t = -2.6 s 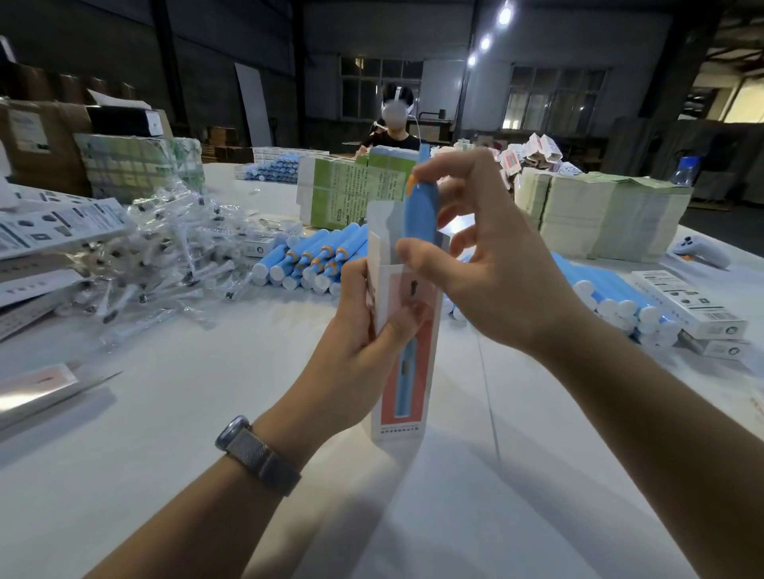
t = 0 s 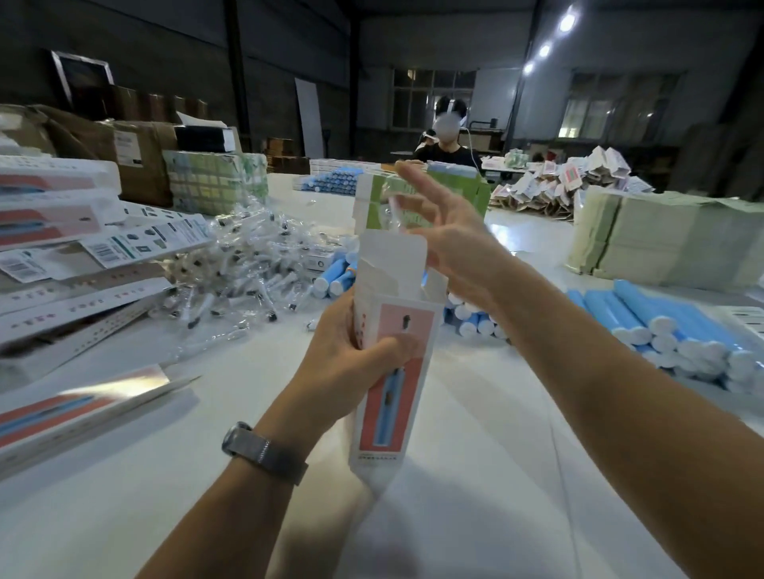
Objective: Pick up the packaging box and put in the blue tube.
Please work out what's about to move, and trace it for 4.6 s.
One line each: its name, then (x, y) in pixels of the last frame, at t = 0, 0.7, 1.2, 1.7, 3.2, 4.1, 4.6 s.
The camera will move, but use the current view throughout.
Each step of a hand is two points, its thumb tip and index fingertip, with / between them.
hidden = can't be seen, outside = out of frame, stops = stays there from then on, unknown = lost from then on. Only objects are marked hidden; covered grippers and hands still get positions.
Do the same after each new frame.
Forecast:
white and pink toothbrush box: (389, 370) (440, 377) (442, 373) (441, 374) (444, 375) (434, 377) (444, 376)
plastic-wrapped brush head: (392, 212) (497, 227) (471, 265) (470, 276) hidden hidden hidden
left hand: (416, 342)/(421, 310) (467, 343)/(454, 294) (465, 341)/(453, 302) (466, 343)/(453, 302) (464, 323)/(413, 279) (414, 299)/(430, 287) (421, 302)/(419, 274)
right hand: (392, 240)/(390, 175) (515, 195)/(520, 157) (481, 237)/(475, 205) (478, 253)/(451, 228) (478, 301)/(467, 280) (443, 305)/(443, 291) (442, 312)/(472, 212)

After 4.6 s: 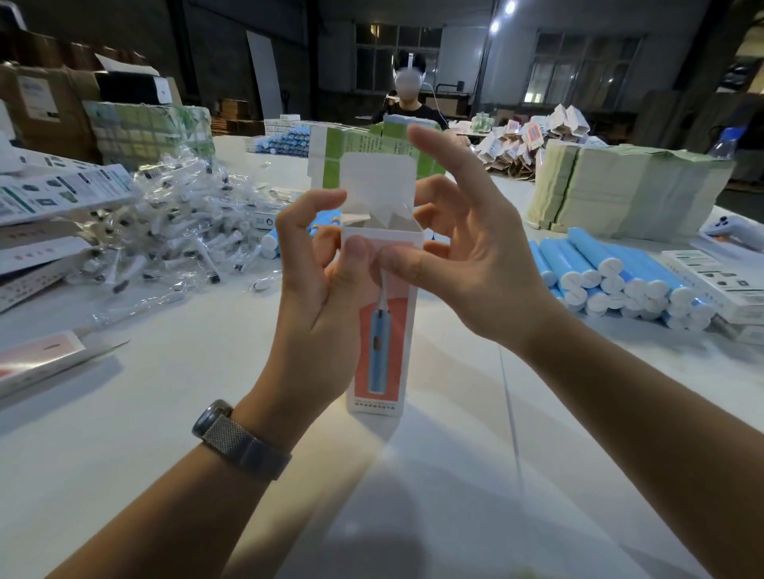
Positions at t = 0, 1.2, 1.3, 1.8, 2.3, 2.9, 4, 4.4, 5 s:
white and pink toothbrush box: (382, 316) (386, 321) (386, 321) (386, 324) (391, 320) (388, 317) (389, 312) (380, 286) hidden
left hand: (353, 234)/(350, 202) (365, 239)/(393, 199) (364, 238)/(387, 189) (368, 234)/(380, 217) (379, 237)/(382, 197) (370, 238)/(393, 214) (386, 280)/(376, 208) (374, 258)/(334, 198) unknown
right hand: (377, 245)/(410, 131) (393, 226)/(399, 228) (390, 230)/(394, 220) (388, 237)/(377, 216) (398, 219)/(391, 207) (411, 224)/(393, 203) (376, 324)/(384, 192) (372, 295)/(388, 223) unknown

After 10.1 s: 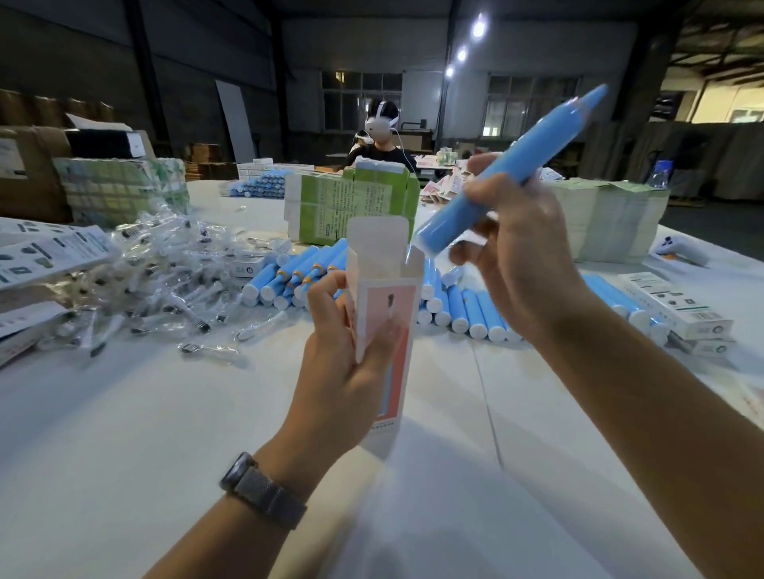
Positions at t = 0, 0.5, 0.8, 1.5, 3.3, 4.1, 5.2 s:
white and pink toothbrush box: (384, 346) (387, 356) (384, 366) (388, 363) (343, 379) (374, 375) (389, 387)
blue tube toothbrush handle: (511, 170) (431, 183) (400, 230) (367, 276) hidden hidden hidden
plastic-wrapped brush head: (211, 352) (211, 352) (211, 352) (211, 352) (349, 208) (392, 242) hidden
left hand: (395, 320)/(367, 287) (400, 321)/(370, 291) (403, 322)/(361, 294) (385, 328)/(364, 286) (364, 377)/(376, 324) (389, 335)/(386, 296) (391, 325)/(392, 284)
right hand: (472, 185)/(469, 166) (383, 223)/(408, 190) (375, 253)/(372, 228) (376, 265)/(369, 252) (360, 233)/(350, 187) (374, 251)/(378, 220) (400, 289)/(430, 244)

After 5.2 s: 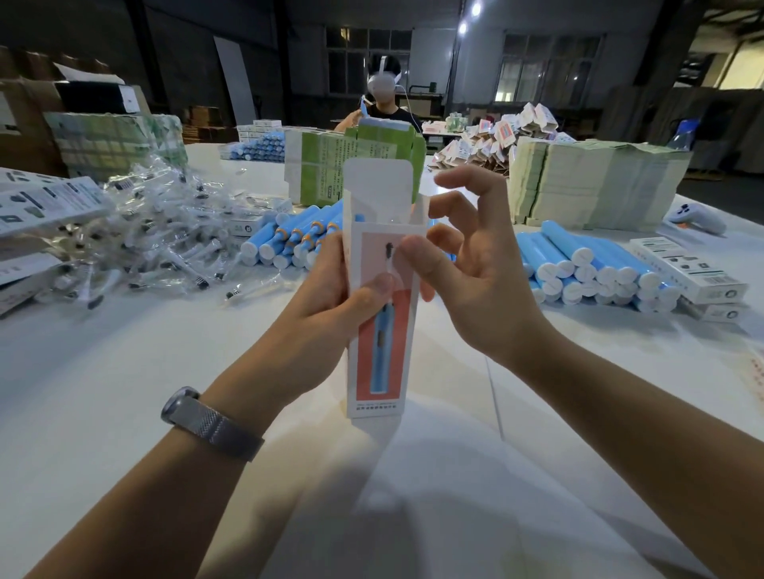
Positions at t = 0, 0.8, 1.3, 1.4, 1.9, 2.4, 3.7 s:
white and pink toothbrush box: (382, 313) (388, 318) (390, 318) (393, 320) (393, 320) (394, 320) (399, 317)
left hand: (390, 272)/(393, 230) (378, 252)/(376, 221) (382, 243)/(386, 222) (380, 244)/(388, 221) (377, 247)/(375, 231) (383, 250)/(381, 230) (389, 254)/(389, 203)
right hand: (401, 232)/(434, 184) (403, 239)/(401, 225) (407, 236)/(430, 146) (407, 240)/(403, 172) (408, 229)/(401, 234) (402, 246)/(401, 235) (398, 209)/(403, 220)

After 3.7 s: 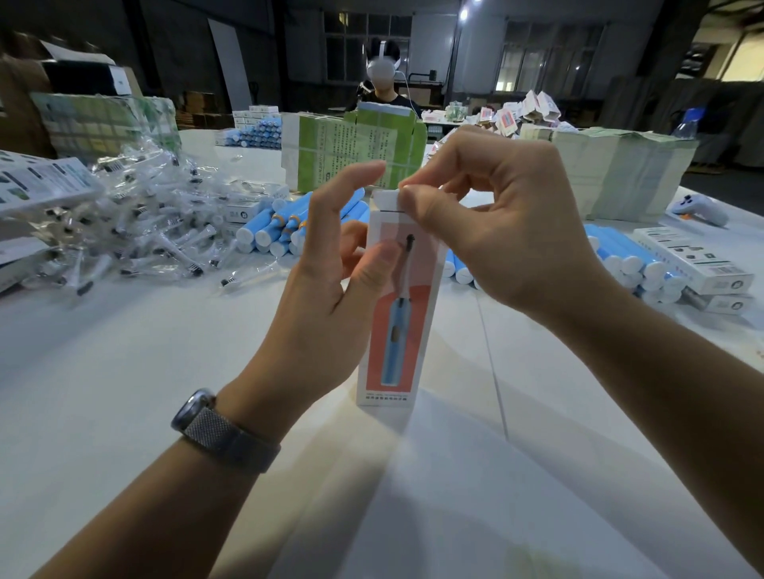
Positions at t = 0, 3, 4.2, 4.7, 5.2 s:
white and pink toothbrush box: (398, 307) outside hidden hidden hidden
white and pink toothbrush box: hidden hidden hidden outside (288, 261)

